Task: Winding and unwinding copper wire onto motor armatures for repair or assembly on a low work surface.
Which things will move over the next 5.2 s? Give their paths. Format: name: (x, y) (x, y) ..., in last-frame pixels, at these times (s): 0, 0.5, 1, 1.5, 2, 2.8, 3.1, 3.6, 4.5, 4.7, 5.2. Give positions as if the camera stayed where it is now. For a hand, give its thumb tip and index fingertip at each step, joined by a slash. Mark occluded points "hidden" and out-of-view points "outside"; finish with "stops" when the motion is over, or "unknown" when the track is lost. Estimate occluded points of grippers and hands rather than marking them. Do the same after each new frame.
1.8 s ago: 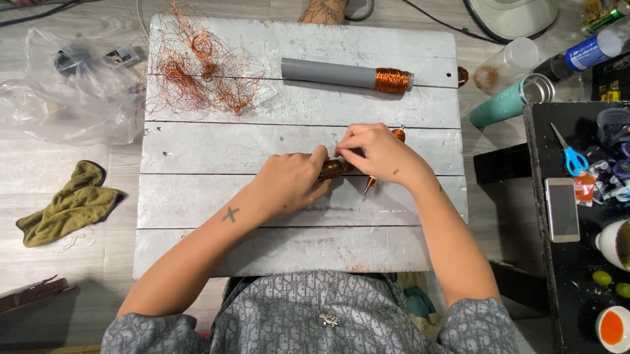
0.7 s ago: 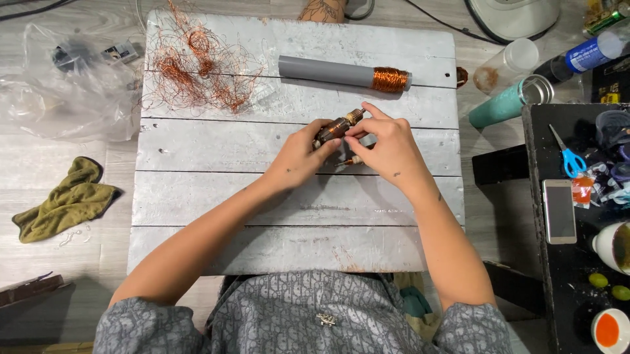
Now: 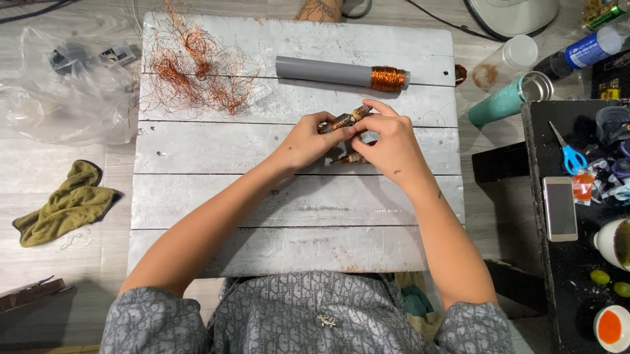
dark motor armature with little copper wire: (339, 124) (346, 122) (337, 111) (302, 117) (266, 88) (251, 94) (222, 35) (166, 49) outside outside (45, 8)
motor armature thickly wound with copper wire: (372, 151) (383, 149) (389, 144) (393, 122) (378, 139) (379, 132) (379, 132) (399, 117) (389, 121) (391, 126) (409, 111)
left hand: (353, 132)/(344, 131) (360, 129)/(349, 126) (349, 117)/(340, 121) (316, 122)/(309, 125) (278, 90)/(278, 91) (266, 101)/(263, 95) (240, 39)/(233, 36) (176, 49)/(174, 54) outside outside (58, 3)/(56, 14)
right hand: (355, 137)/(352, 135) (376, 177)/(379, 137) (381, 159)/(377, 131) (385, 139)/(390, 112) (381, 151)/(368, 126) (371, 143)/(377, 119) (374, 147)/(379, 109) (395, 134)/(398, 105) (382, 139)/(390, 113) (387, 143)/(387, 114) (408, 131)/(405, 100)

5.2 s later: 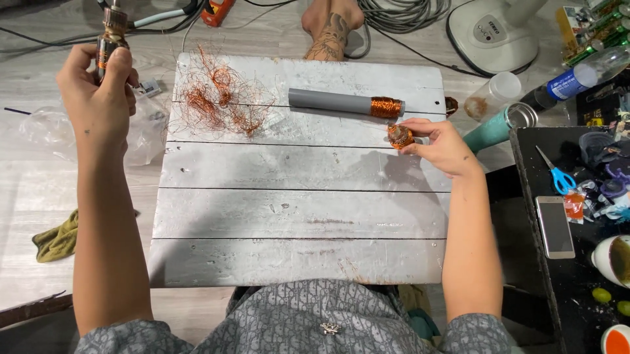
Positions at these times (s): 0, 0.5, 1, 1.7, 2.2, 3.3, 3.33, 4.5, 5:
dark motor armature with little copper wire: (110, 54) (58, 79) (150, 72) (287, 144) (321, 209) (301, 152) (301, 152) (320, 186) (310, 201)
motor armature thickly wound with copper wire: (401, 137) (396, 135) (395, 145) (400, 151) stops
left hand: (121, 51)/(118, 59) (68, 71)/(66, 85) (186, 78)/(160, 63) (300, 152)/(297, 142) (328, 223)/(320, 196) (294, 162)/(296, 144) (292, 163)/(296, 144) (311, 195)/(314, 177) (301, 207)/(305, 199)
right hand: (402, 155)/(397, 128) (390, 146)/(401, 129) (386, 162)/(398, 135) (314, 182)/(312, 195) (337, 174)/(343, 187) (320, 196)/(317, 203) (320, 197)/(317, 203) (331, 188)/(336, 202) (326, 186)/(313, 182)

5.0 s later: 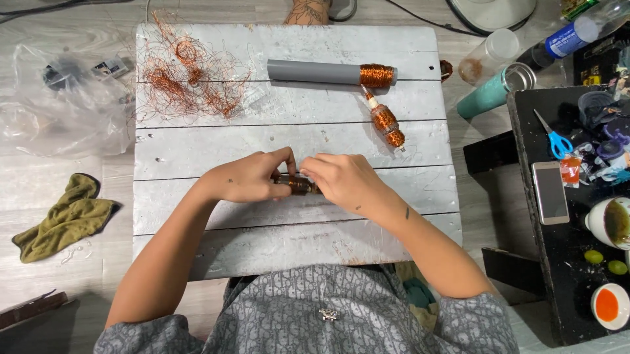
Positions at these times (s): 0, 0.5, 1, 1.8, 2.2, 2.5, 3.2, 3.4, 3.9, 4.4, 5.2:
dark motor armature with little copper wire: (293, 183) (299, 152) (304, 151) (324, 168) (323, 161) (317, 153) (310, 147) (312, 151) (309, 152) (323, 96) (467, 207)
left hand: (284, 191)/(288, 180) (312, 157)/(307, 163) (317, 157)/(312, 158) (335, 176)/(331, 169) (337, 170)/(331, 165) (332, 162)/(328, 156) (326, 156)/(320, 147) (326, 160)/(320, 150) (324, 161)/(317, 153) (342, 109)/(336, 95) (476, 236)/(467, 206)
right hand: (310, 166)/(295, 162) (310, 169)/(313, 170) (402, 159)/(428, 132) (447, 155)/(449, 153) (449, 172)/(453, 179) (455, 188)/(452, 190) (447, 198)/(449, 209) (458, 188)/(461, 202) (480, 170)/(478, 173) (392, 183)/(390, 184) (356, 118)/(354, 115)

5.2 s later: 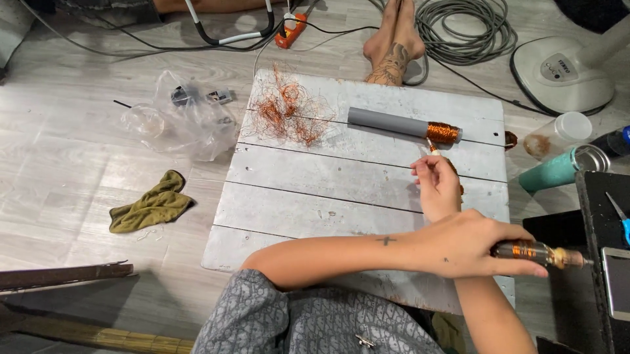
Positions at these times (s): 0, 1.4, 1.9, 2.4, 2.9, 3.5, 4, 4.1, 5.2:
dark motor armature with little copper wire: (524, 253) (519, 321) (512, 331) (505, 328) (498, 327) (488, 319) (479, 313) (475, 310) (364, 279)
motor armature thickly wound with copper wire: (448, 169) (448, 169) (448, 169) (448, 169) (448, 169) (450, 171) (447, 172) (444, 170) (432, 178)
left hand: (532, 275)/(524, 255) (528, 340)/(530, 315) (519, 346)/(521, 323) (507, 344)/(506, 322) (501, 345)/(502, 323) (491, 338)/(488, 318) (482, 331)/(482, 315) (478, 329)/(476, 310) (375, 298)/(381, 276)
right hand: (421, 167)/(419, 164) (523, 217)/(514, 218) (475, 208)/(488, 197) (465, 208)/(474, 195) (462, 208)/(470, 197) (477, 196)/(473, 190) (473, 194)/(469, 183) (466, 194)/(463, 185) (449, 175)/(427, 168)

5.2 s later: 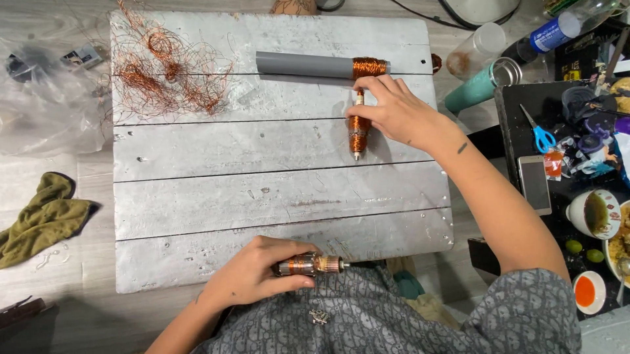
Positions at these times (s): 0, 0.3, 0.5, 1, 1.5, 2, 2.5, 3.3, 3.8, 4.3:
dark motor armature with little copper wire: (298, 265) (236, 267) (197, 277) (186, 251) (152, 230) (198, 209) (176, 163) (163, 182) stops
motor armature thickly wound with copper wire: (358, 126) (359, 124) (360, 122) (363, 122) (361, 122) (364, 135) (374, 137) stops
left hand: (313, 285)/(317, 254) (253, 291)/(262, 253) (214, 303)/(220, 259) (205, 267)/(205, 233) (170, 241)/(163, 213) (217, 215)/(203, 196) (198, 163)/(172, 162) (185, 174)/(148, 167) (188, 177)/(150, 161) (291, 89)/(303, 52)
right hand: (376, 118)/(352, 114) (369, 135)/(369, 115) (365, 134)/(370, 117) (368, 138)/(365, 120) (370, 139)/(369, 131) (372, 150)/(367, 132) (380, 153)/(382, 129) (377, 152)/(380, 129) (377, 151)/(382, 127) (380, 148)/(384, 131)

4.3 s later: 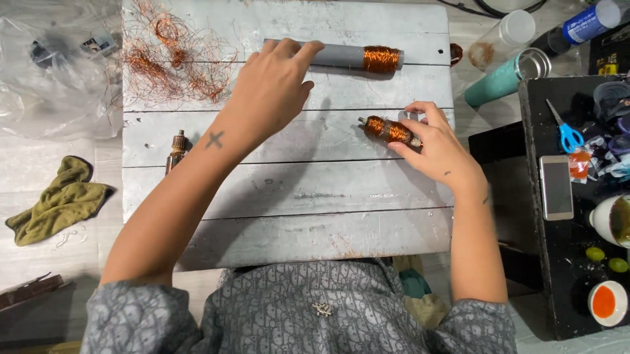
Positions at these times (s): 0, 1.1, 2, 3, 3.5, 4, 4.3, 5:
motor armature thickly wound with copper wire: (391, 132) (388, 136) (392, 134) (371, 150) (387, 138) (425, 125) (436, 117) (439, 107)
left hand: (303, 81)/(317, 42) (321, 163)/(305, 180) (325, 166)/(323, 163) (325, 162)/(327, 162) (311, 155)/(306, 162) (306, 157)/(301, 161) (301, 159)/(298, 164) (316, 164)/(317, 162)
right hand: (393, 146)/(399, 127) (410, 101)/(443, 130) (390, 146)/(391, 124) (370, 164)/(359, 138) (383, 157)/(375, 126) (417, 143)/(413, 117) (428, 137)/(424, 115) (426, 127)/(430, 102)

